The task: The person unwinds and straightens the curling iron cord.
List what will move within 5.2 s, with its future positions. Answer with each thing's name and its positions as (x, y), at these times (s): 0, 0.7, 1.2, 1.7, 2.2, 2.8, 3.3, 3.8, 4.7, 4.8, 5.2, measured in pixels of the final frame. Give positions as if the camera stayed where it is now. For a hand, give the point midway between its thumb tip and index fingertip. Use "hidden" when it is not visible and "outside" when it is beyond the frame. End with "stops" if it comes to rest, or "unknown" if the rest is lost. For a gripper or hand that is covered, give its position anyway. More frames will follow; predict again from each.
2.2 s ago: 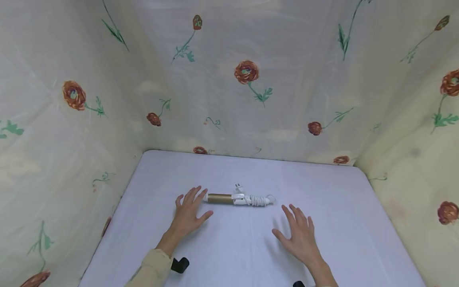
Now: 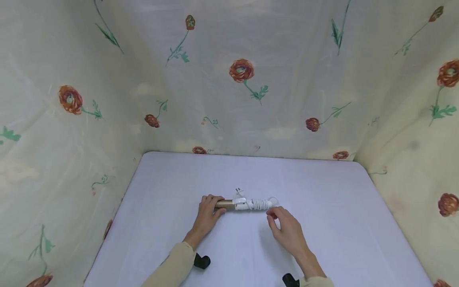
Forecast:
white and gold curling iron with cord: (240, 205) (243, 205) (240, 205) (239, 204) (237, 199) (237, 193) stops
left hand: (234, 200) (236, 199) (233, 199) (233, 198) (231, 195) (232, 190) stops
right hand: (273, 210) (251, 192) (248, 196) (254, 196) (255, 195) (258, 190) (261, 191) (263, 196) (262, 200) stops

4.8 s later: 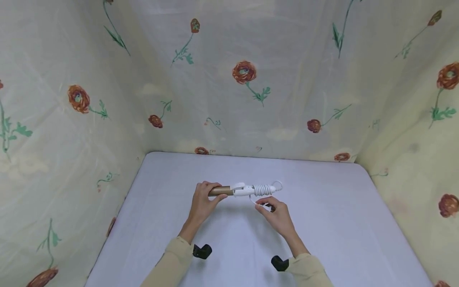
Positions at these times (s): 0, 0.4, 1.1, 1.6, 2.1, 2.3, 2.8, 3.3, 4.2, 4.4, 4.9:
white and gold curling iron with cord: (239, 191) (239, 190) (240, 193) (240, 193) (239, 195) (239, 196) (240, 201) (240, 203) (237, 202) (237, 199) (239, 198)
left hand: (234, 187) (234, 188) (235, 190) (234, 190) (234, 191) (234, 192) (235, 195) (235, 197) (233, 196) stops
right hand: (263, 200) (262, 200) (260, 199) (263, 197) (269, 194) (269, 193) (269, 192) (270, 190) (271, 182) (272, 180) (277, 182)

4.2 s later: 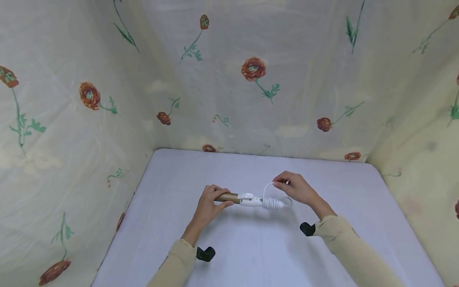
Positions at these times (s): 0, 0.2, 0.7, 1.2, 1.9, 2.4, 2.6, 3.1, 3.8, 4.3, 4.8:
white and gold curling iron with cord: (245, 200) (244, 198) (246, 196) (245, 196) (246, 195) (244, 193) (242, 192) (240, 189) stops
left hand: (241, 194) (240, 192) (242, 191) (241, 191) (241, 191) (239, 189) (239, 189) (236, 186) stops
right hand: (279, 181) (280, 179) (285, 181) (283, 184) (284, 190) (282, 193) (283, 194) (278, 200) (273, 208) (272, 211) (272, 214)

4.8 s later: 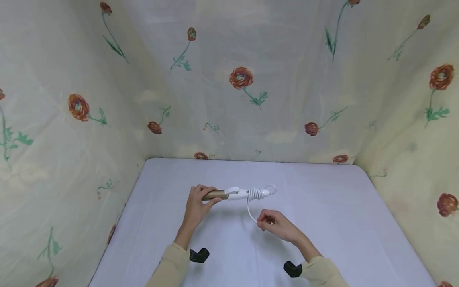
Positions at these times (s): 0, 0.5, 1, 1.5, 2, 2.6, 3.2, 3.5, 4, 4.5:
white and gold curling iron with cord: (232, 194) (232, 194) (233, 196) (233, 198) (234, 202) (236, 204) (235, 204) (235, 202) (234, 200) (233, 198)
right hand: (264, 218) (267, 216) (268, 212) (271, 204) (277, 201) (277, 192) (277, 186) (278, 185) (276, 186) (276, 194)

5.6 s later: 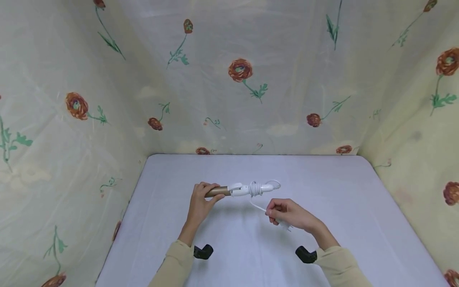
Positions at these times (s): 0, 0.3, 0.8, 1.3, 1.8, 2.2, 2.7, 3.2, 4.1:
right hand: (273, 209) (270, 215) (268, 217) (269, 214) (271, 211) (274, 206) (276, 197) (279, 191) (278, 184)

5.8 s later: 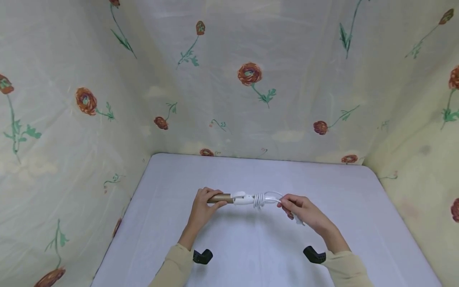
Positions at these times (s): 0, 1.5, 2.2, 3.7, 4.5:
right hand: (285, 201) (270, 218) (270, 221) (281, 198) (285, 192)

